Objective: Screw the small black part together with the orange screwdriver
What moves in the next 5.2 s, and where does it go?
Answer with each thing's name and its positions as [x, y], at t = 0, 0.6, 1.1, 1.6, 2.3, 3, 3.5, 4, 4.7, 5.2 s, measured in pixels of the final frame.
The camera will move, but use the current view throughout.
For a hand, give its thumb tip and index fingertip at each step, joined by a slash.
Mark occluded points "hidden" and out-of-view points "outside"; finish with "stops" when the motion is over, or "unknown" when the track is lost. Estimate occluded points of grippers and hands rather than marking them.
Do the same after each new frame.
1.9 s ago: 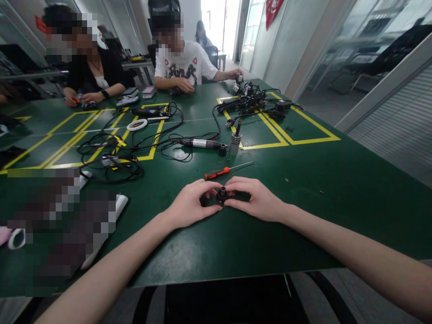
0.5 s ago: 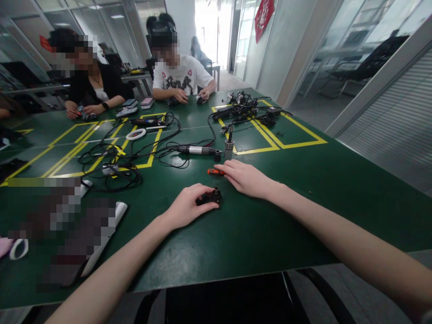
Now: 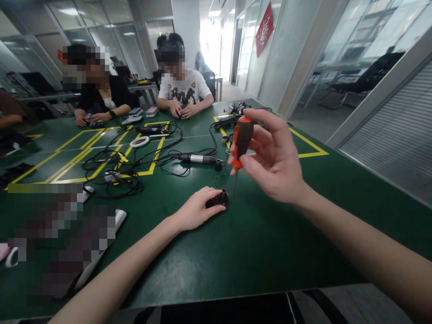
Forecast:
orange and black screwdriver: [241, 148] [225, 166] [226, 165] [227, 168] [230, 167] [233, 165] [235, 170] [240, 163] [238, 166] [238, 166]
left hand: [225, 208]/[226, 201] [226, 208]/[226, 204] [225, 208]/[227, 203] [225, 208]/[228, 204] [225, 210]/[225, 206] [227, 221]/[226, 207] [220, 213]/[225, 202] [228, 204]/[224, 200] [231, 203]/[222, 201] [232, 201]/[221, 200]
right hand: [238, 160]/[241, 118] [224, 175]/[219, 148] [226, 175]/[223, 148] [229, 177]/[229, 153] [221, 179]/[219, 159] [241, 166]/[240, 162] [226, 162]/[225, 159] [235, 158]/[224, 157] [235, 155]/[214, 149] [236, 159]/[216, 158]

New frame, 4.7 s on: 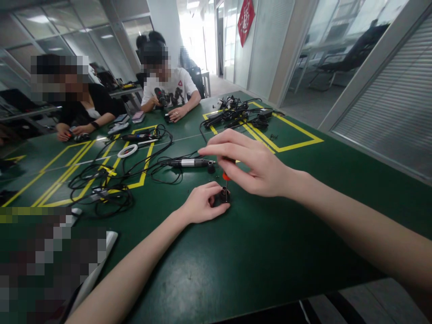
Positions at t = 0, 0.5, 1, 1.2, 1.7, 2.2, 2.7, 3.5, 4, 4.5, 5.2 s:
orange and black screwdriver: [227, 175] [226, 174] [226, 175] [226, 176] [225, 174] [228, 174] [231, 174] [231, 172] [228, 165] [224, 163] [223, 175]
right hand: [223, 161]/[199, 158] [225, 166]/[202, 168] [225, 166]/[200, 163] [216, 169]/[201, 161] [217, 164]/[202, 157] [216, 166]/[206, 158] [215, 159]/[221, 163] [212, 160]/[228, 164] [209, 163]/[219, 160] [217, 168]/[215, 153] [212, 163]/[192, 155]

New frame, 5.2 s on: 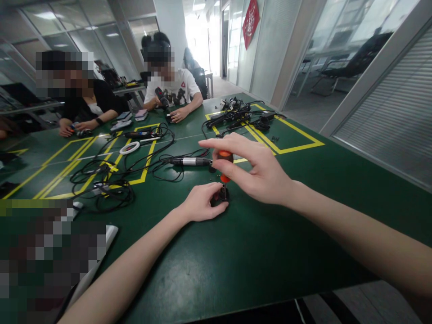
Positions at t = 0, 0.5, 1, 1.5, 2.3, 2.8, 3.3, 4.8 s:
right hand: [214, 161]/[195, 152] [217, 155]/[206, 151] [223, 157]/[214, 163] [224, 155]/[206, 154] [224, 158]/[210, 161] [220, 157]/[213, 164] [226, 153]/[201, 151] [220, 159]/[204, 152]

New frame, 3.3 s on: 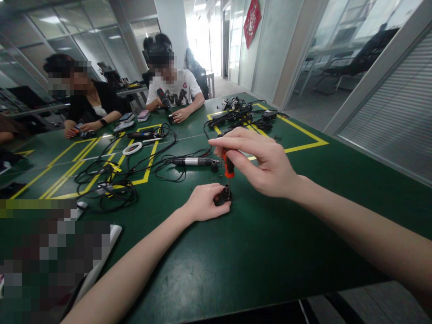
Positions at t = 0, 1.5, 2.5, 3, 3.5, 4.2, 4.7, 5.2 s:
right hand: [229, 153]/[205, 151] [223, 158]/[207, 151] [232, 160]/[211, 158] [222, 161]/[208, 153] [222, 161]/[216, 165] [223, 163]/[216, 165] [226, 159]/[206, 150] [220, 163]/[219, 169]

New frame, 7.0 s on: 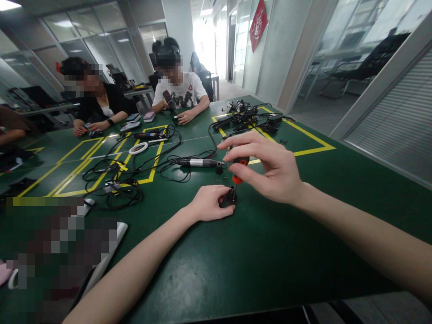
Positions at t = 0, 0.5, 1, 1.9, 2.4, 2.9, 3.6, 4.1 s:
right hand: [230, 166]/[222, 166] [231, 163]/[222, 160] [233, 162]/[224, 162] [239, 159]/[220, 154] [236, 160]/[219, 153] [234, 160]/[218, 151] [240, 159]/[224, 157] [241, 159]/[221, 150]

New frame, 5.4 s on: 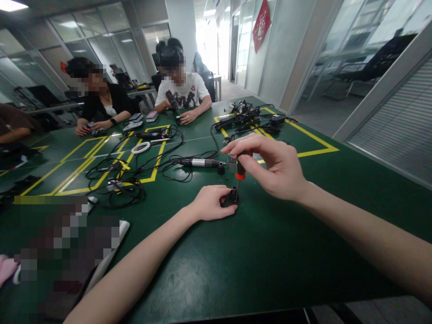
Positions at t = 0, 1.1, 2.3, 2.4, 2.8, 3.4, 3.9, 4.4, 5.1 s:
left hand: [234, 208]/[230, 205] [219, 185]/[222, 187] [229, 194]/[224, 187] [230, 195]/[223, 187] [232, 198]/[222, 189] [232, 197]/[222, 191] [232, 198]/[229, 191] stops
right hand: [239, 158]/[229, 158] [241, 160]/[231, 159] [236, 160]/[228, 159] [235, 161]/[228, 160] [235, 162]/[229, 161] [236, 163]/[233, 162] [236, 162]/[234, 162] [239, 158]/[236, 160] [239, 159]/[239, 160]

